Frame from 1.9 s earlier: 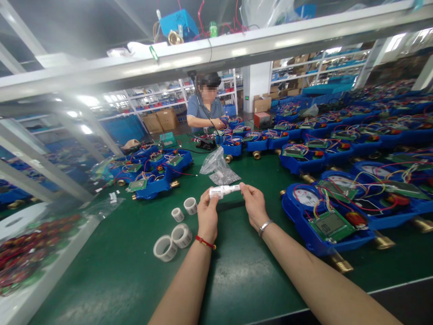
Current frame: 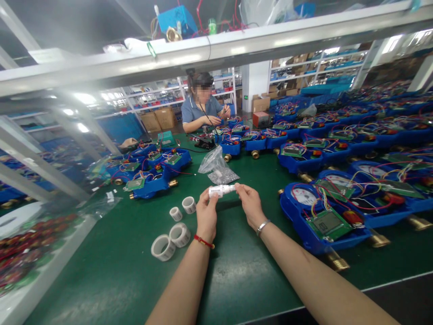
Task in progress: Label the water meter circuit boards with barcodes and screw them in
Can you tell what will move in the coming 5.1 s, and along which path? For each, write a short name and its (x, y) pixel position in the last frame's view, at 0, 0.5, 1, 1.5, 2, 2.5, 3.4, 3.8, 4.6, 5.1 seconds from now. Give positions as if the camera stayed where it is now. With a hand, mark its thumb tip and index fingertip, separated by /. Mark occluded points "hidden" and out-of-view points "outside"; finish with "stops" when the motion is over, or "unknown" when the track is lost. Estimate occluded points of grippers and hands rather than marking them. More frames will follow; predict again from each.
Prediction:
small white barcode label roll: (220, 190) (220, 190) (222, 190) (221, 189) (222, 189) (221, 189) (218, 188) (218, 188) (217, 193) (195, 177)
left hand: (217, 193)/(217, 189) (218, 193)/(218, 189) (216, 192)/(216, 189) (215, 191)/(216, 189) (214, 191)/(214, 189) (214, 191)/(213, 188) (202, 191)/(203, 188) (201, 191)/(203, 189) (216, 192)/(215, 192) (200, 173)/(197, 171)
right hand: (236, 183)/(237, 195) (229, 190)/(229, 192) (232, 186)/(233, 192) (233, 186)/(233, 189) (234, 185)/(234, 190) (237, 184)/(238, 194) (244, 181)/(243, 190) (244, 181)/(241, 191) (219, 201)/(216, 193) (226, 199)/(222, 189)

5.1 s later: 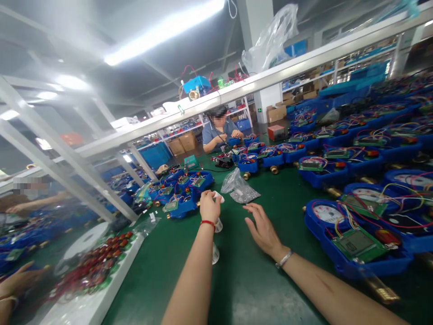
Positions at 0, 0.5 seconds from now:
small white barcode label roll: (219, 198) (215, 215)
left hand: (222, 195)/(220, 192) (193, 265)/(193, 254)
right hand: (249, 219)/(243, 209) (233, 240)/(225, 226)

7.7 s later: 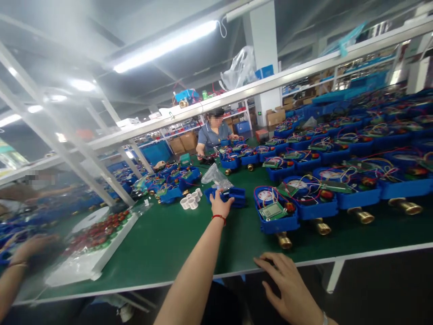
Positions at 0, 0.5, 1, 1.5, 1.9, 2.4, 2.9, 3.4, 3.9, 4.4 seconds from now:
blue water meter with brass fittings: (274, 209) (274, 209) (264, 221) (214, 229) (218, 243) stops
green circuit board with LCD: (273, 211) (273, 211) (277, 222) (215, 213) (220, 216) (226, 220) (201, 204) (208, 208) (212, 207) (212, 208)
left hand: (230, 196)/(224, 191) (252, 186)/(250, 182) (245, 210)/(244, 210) (213, 263)/(210, 261) (212, 214)/(207, 214) (214, 226)/(218, 227) (203, 212)/(205, 212) (203, 211)/(205, 209) (206, 209)/(209, 207) (206, 209)/(209, 206)
right hand: (270, 279)/(255, 260) (261, 281)/(253, 249) unknown

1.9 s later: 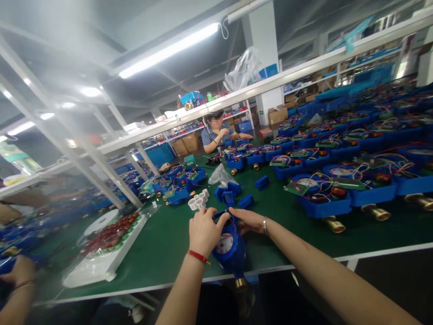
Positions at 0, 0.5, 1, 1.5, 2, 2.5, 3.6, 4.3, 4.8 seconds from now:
wide white barcode label roll: (193, 204) (193, 204) (193, 204) (193, 204) (193, 204) (193, 204) (193, 204) (178, 232) (188, 308)
green circuit board with LCD: (229, 217) (237, 221) (210, 206) (218, 209) (222, 208) (222, 209) (241, 228) stops
left hand: (223, 215)/(218, 215) (225, 226)/(229, 227) (213, 213)/(215, 213) (213, 212)/(215, 210) (216, 210)/(219, 208) (216, 209)/(218, 206) (181, 210)/(181, 206) (173, 236)/(175, 237) (181, 316)/outside
right hand: (228, 209)/(226, 217) (241, 228)/(244, 222) (232, 221)/(236, 207) (224, 210)/(224, 206) (226, 212)/(227, 209) (226, 213)/(227, 209) unknown

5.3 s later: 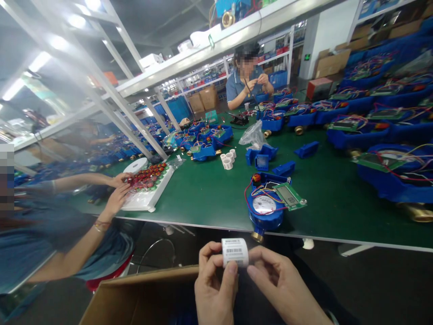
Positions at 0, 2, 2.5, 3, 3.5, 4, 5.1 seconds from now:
wide white barcode label roll: (235, 253) (218, 169) (213, 168) stops
thick white barcode label roll: (228, 163) (228, 163) (220, 171) (278, 241) (275, 245) (272, 239) (276, 245)
left hand: (230, 260)/(232, 265) (224, 166)/(223, 165) (220, 175)/(219, 175) (286, 255)/(282, 255) (284, 252)/(275, 246) (281, 245)/(270, 242) (285, 253)/(272, 248)

